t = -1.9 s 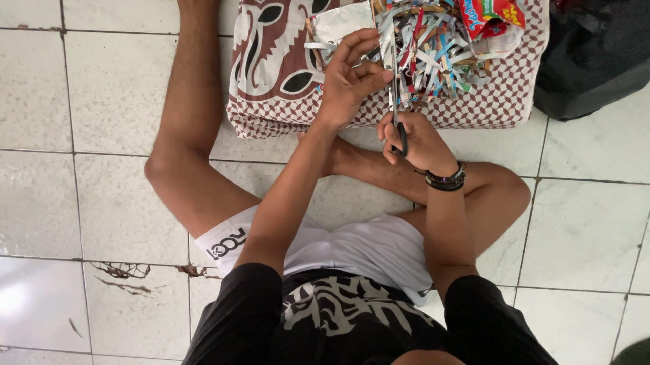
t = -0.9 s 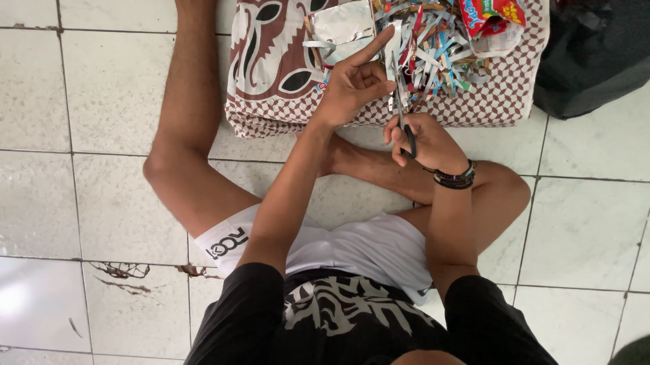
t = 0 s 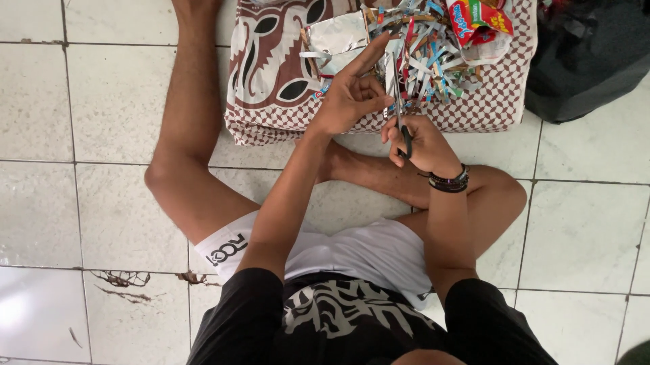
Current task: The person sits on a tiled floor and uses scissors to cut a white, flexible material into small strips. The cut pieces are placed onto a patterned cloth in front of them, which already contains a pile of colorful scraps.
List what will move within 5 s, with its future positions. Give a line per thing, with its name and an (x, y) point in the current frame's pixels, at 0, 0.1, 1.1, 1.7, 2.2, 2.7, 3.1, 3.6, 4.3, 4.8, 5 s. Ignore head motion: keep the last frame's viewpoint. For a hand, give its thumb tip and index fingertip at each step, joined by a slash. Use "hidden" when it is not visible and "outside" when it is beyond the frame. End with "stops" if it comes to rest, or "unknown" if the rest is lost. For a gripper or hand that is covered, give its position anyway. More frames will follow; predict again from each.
black-handled scissors: (398, 107) (399, 107) (410, 95) (438, 97) (406, 111) (405, 109) (426, 100) (426, 105) (459, 111) (459, 114) (460, 117)
left hand: (392, 101)/(381, 41) (394, 103)/(384, 41) (390, 92)/(377, 39) (383, 77)/(385, 67) (383, 78)/(385, 69) (384, 79)/(383, 68) (392, 71)/(399, 60) (347, 22)/(383, 26) (383, 31)/(414, 57) (404, 45)/(415, 28) (372, 5)/outside
right hand: (386, 130)/(386, 146) (389, 128)/(389, 144) (401, 116)/(393, 133) (426, 113)/(413, 127) (390, 132)/(396, 145) (387, 129)/(392, 142) (406, 118)/(402, 127) (398, 117)/(398, 122) (415, 103)/(425, 97) (409, 111)/(423, 86) (409, 121)/(419, 91)

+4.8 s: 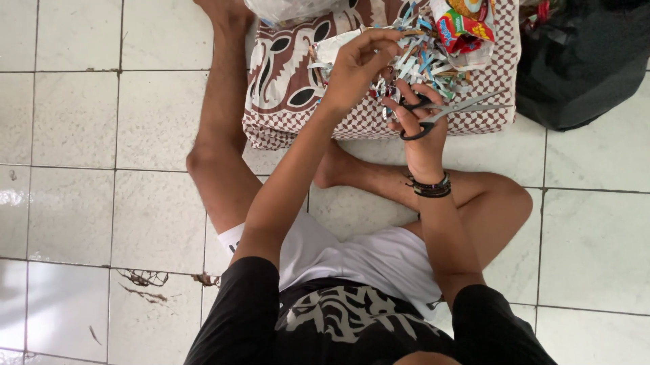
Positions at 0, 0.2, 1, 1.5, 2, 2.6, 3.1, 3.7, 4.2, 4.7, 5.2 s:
black-handled scissors: (445, 111) (445, 112) (451, 111) (479, 96) (475, 94) (446, 91) (447, 82) (455, 90) (467, 94) (443, 110) (411, 109)
square silver foil wrapper: (335, 48) (335, 48) (335, 48) (346, 48) (335, 42) (354, 25) (387, 16) (373, 47) (375, 58) (386, 65) (388, 67)
left hand: (389, 50)/(399, 37) (361, 19)/(384, 13) (380, 40)/(415, 53) (348, 44)/(340, 57) (321, 60)/(303, 47) (327, 49)/(341, 39) (349, 13)/(364, 7) outside (353, 65)/(354, 47) (374, 61)/(363, 42) (374, 64)/(365, 55)
right hand: (400, 109)/(412, 88) (398, 116)/(408, 92) (411, 105)/(417, 91) (443, 82)/(453, 76) (447, 86)/(463, 76) (414, 86)/(436, 70) (412, 80)/(437, 60) (425, 87)/(445, 74) (441, 89)/(456, 84) (418, 116)/(409, 119) (389, 120)/(378, 125)

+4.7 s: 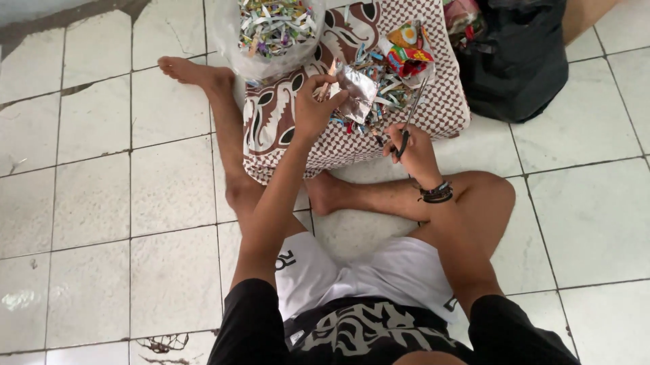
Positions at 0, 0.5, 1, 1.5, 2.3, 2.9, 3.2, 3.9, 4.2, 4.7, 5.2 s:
black-handled scissors: (410, 117) (384, 122) (388, 132) (422, 126) (413, 150) (420, 144) (407, 153) (372, 138) (372, 127) (369, 120) (364, 117)
square silver foil wrapper: (355, 92) (355, 93) (356, 100) (360, 95) (354, 95) (355, 89) (356, 84) (350, 81) (350, 80) (346, 77) (340, 76)
left hand: (345, 91)/(333, 79) (345, 94)/(337, 89) (342, 97)/(339, 92) (344, 98)/(342, 90) (334, 97)/(335, 87) (338, 94)/(345, 86) (355, 95)/(344, 82) (356, 95)/(338, 108) (357, 94)/(339, 108) (355, 96)/(333, 109) (351, 94)/(351, 91)
right hand: (391, 125)/(385, 132) (368, 132)/(360, 142) (371, 143)/(365, 149) (406, 134)/(394, 141) (391, 165)/(390, 163) (400, 152)/(398, 159) (388, 160)/(386, 174) (350, 146)/(355, 157) (353, 133)/(358, 147) (352, 125)/(356, 145) (345, 127)/(356, 148)

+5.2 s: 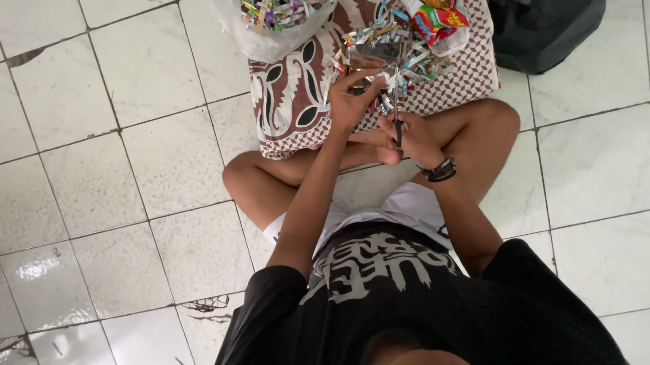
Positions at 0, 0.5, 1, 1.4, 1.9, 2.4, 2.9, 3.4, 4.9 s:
black-handled scissors: (396, 105) (396, 107) (394, 106) (396, 104) (393, 100) (392, 96) (393, 91) (399, 86) (428, 78)
left hand: (381, 79)/(380, 73) (384, 80)/(375, 79) (384, 78)/(374, 73) (383, 80)/(374, 64) (384, 79)/(373, 64) (383, 77)/(373, 65) (384, 78)/(373, 65) (388, 83)/(373, 68) (388, 76)/(375, 59)
right hand: (378, 120)/(387, 137) (376, 120)/(385, 140) (375, 119)/(382, 130) (378, 116)/(381, 132) (375, 112)/(382, 128) (372, 107)/(381, 122) (374, 103)/(384, 118) (376, 90)/(381, 113) (410, 83)/(404, 106)

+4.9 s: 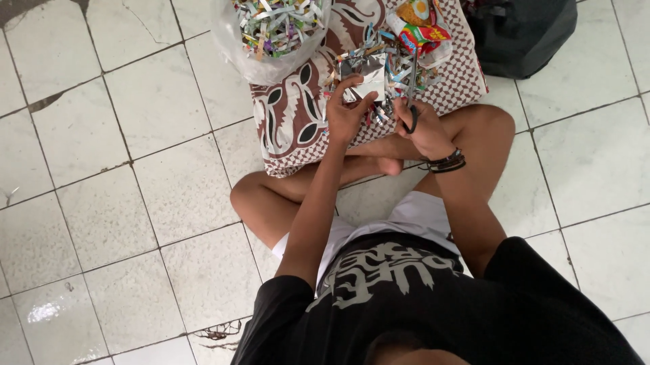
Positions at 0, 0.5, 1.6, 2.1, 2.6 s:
black-handled scissors: (412, 90) (407, 83) (391, 118) stops
right hand: (396, 96)/(393, 117) (419, 81)/(393, 99) (378, 126)/(386, 151) (377, 122)/(389, 146) (377, 128)/(384, 139)

